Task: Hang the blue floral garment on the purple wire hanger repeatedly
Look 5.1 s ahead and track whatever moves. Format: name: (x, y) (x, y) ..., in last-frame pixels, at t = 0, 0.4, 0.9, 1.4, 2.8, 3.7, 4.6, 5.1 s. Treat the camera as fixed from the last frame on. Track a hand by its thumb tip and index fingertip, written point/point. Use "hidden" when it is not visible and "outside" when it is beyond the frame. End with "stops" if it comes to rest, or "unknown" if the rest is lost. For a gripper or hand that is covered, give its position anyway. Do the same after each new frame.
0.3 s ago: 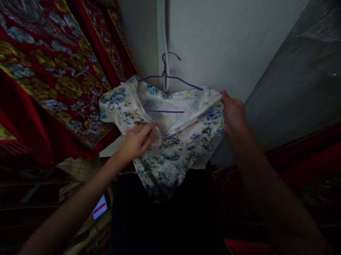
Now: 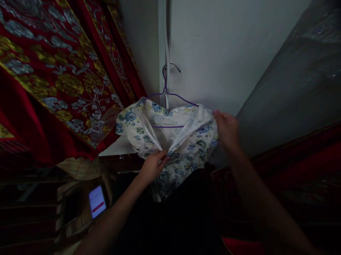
blue floral white garment: (170, 145) (168, 138) (177, 134) (172, 141) (157, 161) (160, 159) (167, 149) (175, 141)
left hand: (168, 157)/(169, 158) (178, 159)/(175, 154) (167, 99)/(153, 95) (170, 121)/(164, 108) (171, 172)/(175, 153) (131, 151)/(130, 154) (140, 114)/(143, 110) (134, 105)/(132, 103)
right hand: (215, 112)/(214, 116) (172, 166)/(172, 162) (173, 156)/(175, 159) (171, 107)/(173, 114) (162, 137)/(155, 152) (177, 127)/(175, 126) (198, 135)/(189, 113) (209, 110)/(206, 117)

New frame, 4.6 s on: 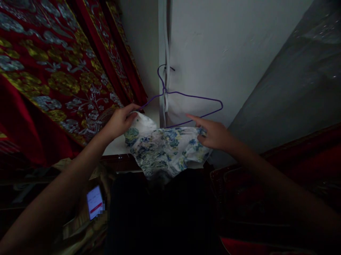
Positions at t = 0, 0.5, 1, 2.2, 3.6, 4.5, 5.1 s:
blue floral white garment: (166, 149) (174, 140) (171, 140) (160, 156) (167, 144) (171, 142) (160, 145)
purple wire hanger: (165, 96) (162, 91) (160, 91) (184, 104) (174, 94) stops
left hand: (138, 114)/(142, 109) (132, 104)/(131, 102) (135, 103)/(136, 104) (134, 129)/(148, 137) (170, 178)/(172, 176) (168, 128)/(170, 118) (117, 137)/(120, 143)
right hand: (198, 134)/(189, 113) (209, 110)/(206, 116) (212, 108)/(200, 108) (198, 136)/(211, 112) (171, 172)/(173, 184) (173, 119)/(174, 130) (164, 159)/(168, 169)

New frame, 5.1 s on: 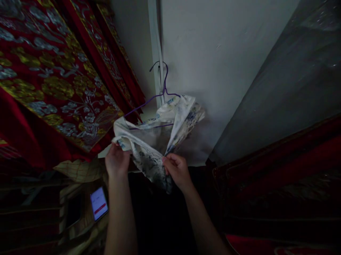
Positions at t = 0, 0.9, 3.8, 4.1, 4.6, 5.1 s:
blue floral white garment: (157, 145) (172, 190) (178, 162) (136, 209) (142, 168) (164, 142)
purple wire hanger: (165, 96) (165, 96) (137, 109) (150, 160) (132, 119) (157, 75)
left hand: (115, 139)/(118, 145) (178, 161)/(185, 143) (145, 116)/(159, 115) (154, 171)/(155, 176) (128, 118)/(128, 125) (146, 145)/(152, 136)
right hand: (161, 158)/(166, 169) (173, 166)/(165, 169) unknown

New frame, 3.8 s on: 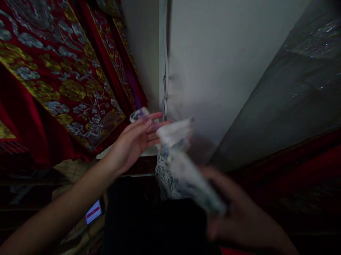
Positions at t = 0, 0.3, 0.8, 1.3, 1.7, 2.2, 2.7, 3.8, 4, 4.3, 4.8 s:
blue floral white garment: (178, 166) (136, 210) (143, 170) (165, 146) (173, 149) (171, 146) (167, 148) (170, 146) (169, 145) (169, 146) (177, 141)
purple wire hanger: (143, 113) (152, 163) (136, 123) (163, 84) (168, 102) (165, 103) stops
left hand: (151, 121)/(163, 121) (156, 173)/(156, 179) (134, 122)/(132, 128) (148, 148)/(154, 139) (170, 165)/(174, 153) (175, 180)/(177, 182) (173, 179)/(174, 177) (175, 177)/(175, 179) (174, 175)/(174, 179) (177, 176)/(175, 185) (157, 96)/(161, 105)

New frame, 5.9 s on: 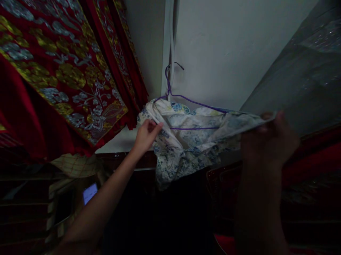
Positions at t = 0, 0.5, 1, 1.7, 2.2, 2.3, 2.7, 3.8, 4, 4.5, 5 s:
blue floral white garment: (186, 140) (175, 151) (152, 176) (174, 176) (159, 160) (162, 158) (171, 155) (170, 144) (177, 133) (155, 183) (157, 155)
purple wire hanger: (169, 96) (169, 96) (169, 96) (169, 96) (169, 96) (169, 96) (179, 97) (170, 94) (168, 83) (149, 121) (187, 111)
left hand: (162, 126)/(157, 127) (139, 122)/(143, 119) (156, 175)/(149, 161) (161, 172)/(161, 173) (140, 168)/(138, 172) (139, 171)/(135, 179) (146, 124)/(149, 114) (140, 107)/(140, 111) (145, 102)/(145, 113) (155, 108)/(162, 113) unknown
right hand: (274, 111)/(266, 122) (216, 158)/(217, 160) (170, 157)/(153, 166) (176, 152)/(160, 140) (182, 125)/(176, 126) (189, 124)/(184, 127) (196, 133)/(193, 135) (245, 102)/(212, 107) (264, 89)/(224, 87) (170, 148)/(171, 119) (196, 141)/(204, 120)

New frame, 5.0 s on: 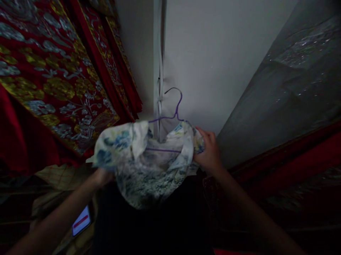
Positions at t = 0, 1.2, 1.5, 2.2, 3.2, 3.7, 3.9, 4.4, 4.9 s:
blue floral white garment: (149, 163) (147, 152) (158, 146) (158, 148) (150, 144) (169, 157) (165, 165) (162, 205) (153, 165)
purple wire hanger: (176, 119) (162, 107) stops
right hand: (187, 148)/(194, 127) (162, 173)/(162, 184) (158, 179)/(160, 190) (170, 137)/(168, 145) (162, 155)/(161, 161) (161, 181)/(161, 190) (161, 176)/(168, 187) (153, 188)/(149, 179) (167, 123)/(164, 121)

